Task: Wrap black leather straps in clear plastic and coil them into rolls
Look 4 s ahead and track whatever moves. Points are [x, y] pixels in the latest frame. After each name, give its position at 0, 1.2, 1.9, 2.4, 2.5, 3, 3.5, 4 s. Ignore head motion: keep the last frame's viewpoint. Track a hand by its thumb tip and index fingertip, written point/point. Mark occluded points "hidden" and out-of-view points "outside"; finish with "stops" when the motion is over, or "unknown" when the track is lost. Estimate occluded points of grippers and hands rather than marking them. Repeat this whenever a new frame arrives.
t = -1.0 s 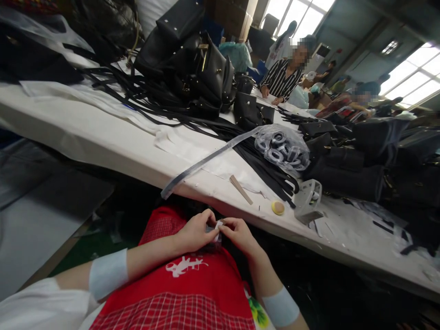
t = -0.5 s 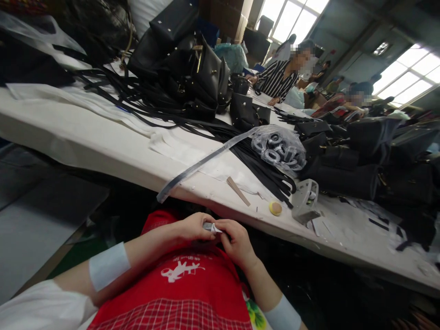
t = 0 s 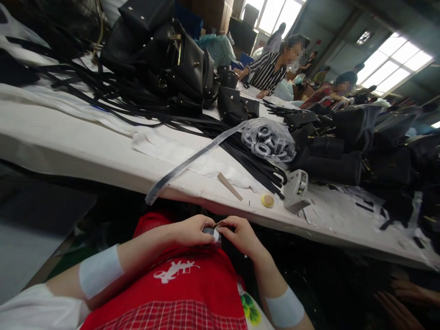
plastic-wrapped black strap: [212, 235] hidden [206, 223] [208, 226] [210, 225] [218, 226] [217, 219] [213, 214]
right hand: [218, 229]/[215, 230] [266, 203]/[271, 197] [257, 200]/[256, 197] [312, 192]/[307, 198] [312, 193]/[307, 199] [300, 209]/[298, 216] [232, 217]/[225, 221] [216, 217]/[217, 229]

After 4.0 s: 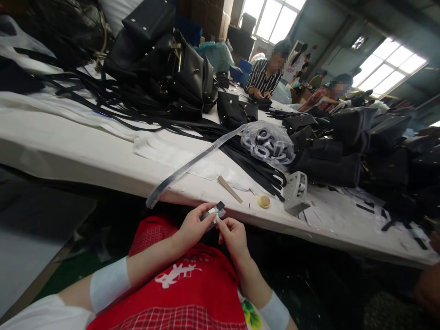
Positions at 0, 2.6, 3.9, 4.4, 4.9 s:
plastic-wrapped black strap: [191, 163] [193, 227] hidden [212, 195] [190, 202]
left hand: [217, 213]/[217, 206] [205, 221]/[196, 233] unknown
right hand: [217, 220]/[218, 231] [212, 232]/[205, 210] unknown

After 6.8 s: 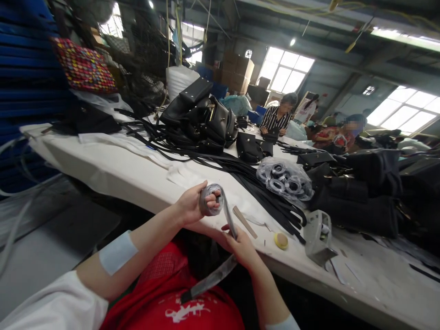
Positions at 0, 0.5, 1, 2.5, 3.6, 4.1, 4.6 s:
plastic-wrapped black strap: [214, 200] [223, 222] [221, 238] [213, 282] stops
small clear tape strip: [256, 223] [256, 223] [256, 223] [256, 223] [256, 223] [239, 213] [245, 208]
left hand: [208, 181]/[218, 192] [229, 226]/[216, 235] [219, 212]/[224, 235] [224, 258]/[221, 271] [225, 260]/[221, 273] stops

